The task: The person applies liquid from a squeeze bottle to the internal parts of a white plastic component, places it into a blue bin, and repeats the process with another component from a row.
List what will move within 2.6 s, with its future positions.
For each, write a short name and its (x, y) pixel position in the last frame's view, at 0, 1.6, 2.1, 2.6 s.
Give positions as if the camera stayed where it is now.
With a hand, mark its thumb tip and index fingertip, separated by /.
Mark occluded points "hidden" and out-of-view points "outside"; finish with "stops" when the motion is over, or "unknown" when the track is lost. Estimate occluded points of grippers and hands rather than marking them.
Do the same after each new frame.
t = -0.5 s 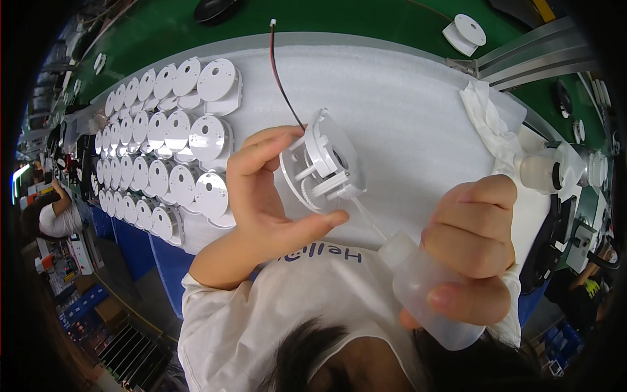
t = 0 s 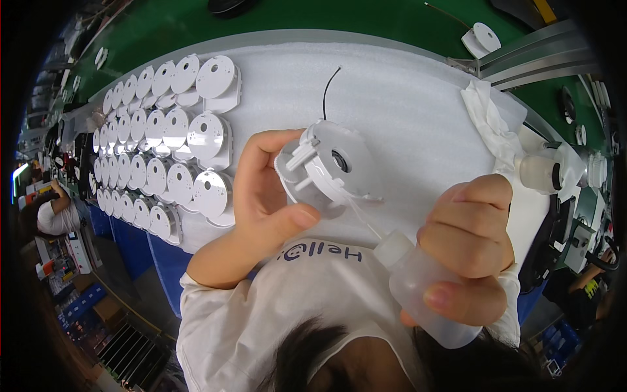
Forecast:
white plastic component with red-black wire: (325, 169) (319, 162) (279, 150) (254, 3)
translucent squeeze bottle: (427, 290) (448, 289) (472, 269) (418, 78)
left hand: (324, 227)/(297, 132) (316, 189)/(308, 204) (310, 181)/(246, 150) outside
right hand: (403, 317)/(441, 288) (407, 334)/(471, 288) (451, 315)/(487, 234) (438, 56)/(402, 67)

